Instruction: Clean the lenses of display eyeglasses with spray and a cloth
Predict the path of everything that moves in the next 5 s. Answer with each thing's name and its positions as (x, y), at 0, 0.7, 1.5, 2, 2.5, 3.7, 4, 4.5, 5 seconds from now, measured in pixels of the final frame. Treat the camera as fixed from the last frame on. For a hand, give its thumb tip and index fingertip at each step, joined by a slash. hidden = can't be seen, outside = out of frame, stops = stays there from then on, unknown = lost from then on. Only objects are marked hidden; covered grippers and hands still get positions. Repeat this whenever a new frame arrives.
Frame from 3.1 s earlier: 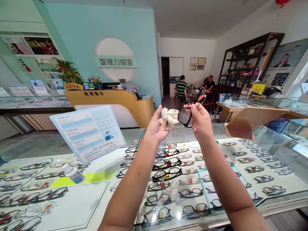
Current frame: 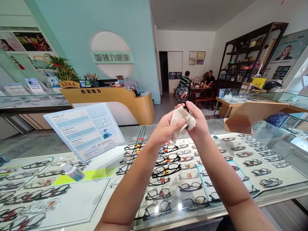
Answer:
black-framed eyeglasses: (182, 100) (182, 100) (185, 100) (182, 98) (178, 109) (176, 120) (175, 128) (178, 115) (180, 117)
cream cleaning cloth: (181, 120) (181, 120) (182, 119) (177, 117) (160, 109) (164, 116) (164, 113) (143, 109) (159, 122)
left hand: (188, 119)/(188, 113) (187, 120)/(187, 111) (189, 118)/(189, 110) (175, 107)/(182, 111) (150, 97)/(163, 101) (169, 113)/(168, 111) (166, 105)/(165, 112) (142, 96)/(146, 105) (179, 124)/(165, 94)
right hand: (186, 101)/(184, 107) (187, 100)/(183, 107) (189, 100)/(188, 106) (183, 104)/(184, 110) (179, 106)/(180, 114) (172, 114)/(174, 121) (169, 116)/(170, 122) (179, 111)/(179, 116) (182, 113)/(185, 120)

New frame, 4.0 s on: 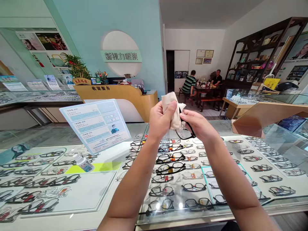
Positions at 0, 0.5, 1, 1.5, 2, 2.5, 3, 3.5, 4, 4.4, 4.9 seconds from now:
black-framed eyeglasses: (183, 126) (187, 113) (190, 114) (193, 116) (180, 96) (184, 96) (181, 98) (180, 98) (184, 97) (185, 97) (188, 97)
cream cleaning cloth: (173, 110) (152, 105) (168, 119) (171, 123) (157, 115) (158, 113) (159, 113) (159, 113) (160, 112) (162, 112) (164, 112)
left hand: (176, 101)/(174, 109) (152, 91)/(154, 101) (189, 122)/(176, 90) (191, 124)/(176, 95) (175, 106)/(150, 87) (177, 106)/(160, 91) (177, 107)/(160, 91) (176, 106)/(158, 89) (177, 107)/(163, 95) (180, 108)/(164, 94) (181, 107)/(167, 98)
right hand: (178, 114)/(179, 120) (189, 109)/(188, 114) (192, 110)/(194, 118) (196, 112)/(196, 118) (195, 111)/(210, 86) (199, 107)/(209, 87) (195, 109)/(202, 94) (194, 110)/(200, 95) (197, 107)/(205, 89) (198, 107)/(207, 87) (199, 107)/(211, 85)

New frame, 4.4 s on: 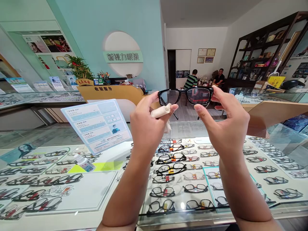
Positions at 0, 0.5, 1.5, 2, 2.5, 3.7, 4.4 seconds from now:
left hand: (179, 107)/(163, 94) (180, 106)/(167, 98) (181, 106)/(160, 92) (182, 108)/(163, 93) (178, 106)/(154, 86) (181, 106)/(159, 85) (182, 113)/(156, 90)
right hand: (198, 106)/(208, 85) (200, 106)/(212, 83) (195, 107)/(206, 90) (197, 107)/(217, 77) (212, 101)/(216, 81) (217, 93)/(212, 90) (217, 92)/(213, 96)

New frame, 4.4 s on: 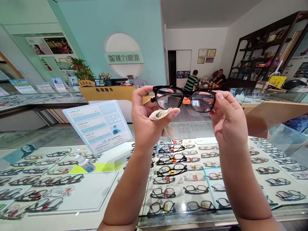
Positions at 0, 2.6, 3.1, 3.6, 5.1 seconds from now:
black-framed eyeglasses: (186, 99) (169, 136) (173, 137) stops
cream cleaning cloth: (160, 115) (45, 156) (17, 190) hidden (135, 173)
right hand: (217, 93)/(213, 96) (170, 138)/(171, 138) (170, 130)/(173, 132) (194, 164)/(206, 171) (202, 163)/(211, 171)

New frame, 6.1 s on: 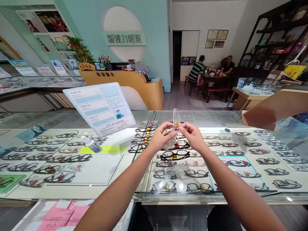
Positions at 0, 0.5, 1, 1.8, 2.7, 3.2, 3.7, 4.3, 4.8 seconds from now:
cream cleaning cloth: (167, 132) (169, 134) (169, 134) (168, 133) (174, 143) stops
clear-framed eyeglasses: (176, 124) (179, 124) (179, 124) (177, 124) (192, 120) (196, 118) (197, 117) (189, 119) (178, 125)
small white spray bottle: (92, 144) (92, 144) (92, 144) (92, 144) (92, 144) (92, 144) (95, 139) (164, 130) (160, 128)
left hand: (178, 132)/(175, 128) (178, 133)/(177, 129) (180, 134)/(177, 130) (179, 134)/(175, 129) (167, 127)/(165, 125) (93, 143)/(58, 141) (109, 132)/(101, 136) (163, 123)/(168, 129) (160, 122)/(166, 127)
right hand: (178, 127)/(178, 132) (191, 119)/(199, 114) (183, 127)/(191, 114) (177, 131)/(174, 128) (188, 122)/(186, 121) (192, 120)/(189, 120) (193, 119)/(190, 120) (184, 124)/(182, 126) (176, 130)/(174, 133)

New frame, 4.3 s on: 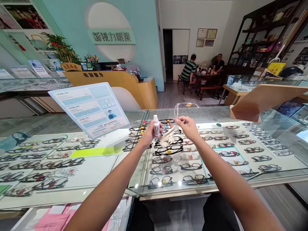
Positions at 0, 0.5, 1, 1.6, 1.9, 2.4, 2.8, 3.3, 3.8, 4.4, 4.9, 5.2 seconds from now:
cream cleaning cloth: (167, 137) (167, 137) (167, 137) (167, 137) (167, 137) (167, 137) (167, 137) (167, 137) (167, 137) (167, 137) (165, 136) (161, 132)
clear-framed eyeglasses: (180, 116) (169, 122) (163, 127) (171, 121) (170, 122) (170, 122) (171, 121) (181, 114) (185, 112) (186, 111) (184, 113) (181, 114)
small white spray bottle: (156, 127) (151, 125) (153, 129) (158, 131) (159, 131) (159, 132) (151, 128) (112, 122) (113, 124) (116, 129) stops
left hand: (155, 120)/(160, 126) (152, 119)/(158, 124) (156, 122)/(158, 128) (165, 130)/(162, 131) (165, 132)/(163, 132) (166, 132)/(162, 133) (155, 124)/(153, 125) (121, 124)/(117, 121) (122, 128)/(112, 123) (167, 138)/(163, 137) (164, 133)/(162, 136) (156, 121)/(153, 125)
right hand: (175, 120)/(174, 122) (168, 126)/(166, 129) (163, 132)/(161, 136) (170, 123)/(166, 126) (170, 123)/(166, 126) (170, 123)/(166, 126) (173, 121)/(169, 124) (183, 114)/(179, 116) (187, 112)/(183, 113) (188, 111)/(183, 113) (187, 112)/(182, 114) (183, 115)/(178, 116)

